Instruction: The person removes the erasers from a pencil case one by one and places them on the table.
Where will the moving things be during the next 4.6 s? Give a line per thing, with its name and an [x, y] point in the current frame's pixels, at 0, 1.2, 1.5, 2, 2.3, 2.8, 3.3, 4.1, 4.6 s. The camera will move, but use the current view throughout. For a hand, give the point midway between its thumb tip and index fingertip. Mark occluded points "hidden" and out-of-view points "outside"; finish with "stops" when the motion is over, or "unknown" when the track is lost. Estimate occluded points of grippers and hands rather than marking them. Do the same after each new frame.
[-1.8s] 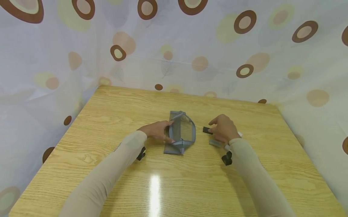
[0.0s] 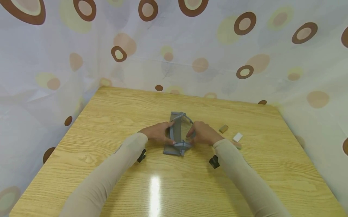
light blue eraser: hidden hidden hidden [192, 137] [197, 132] [205, 133] stops
right hand: [191, 140] [193, 140] [193, 140] [197, 134] [202, 130] [211, 132] [211, 135] stops

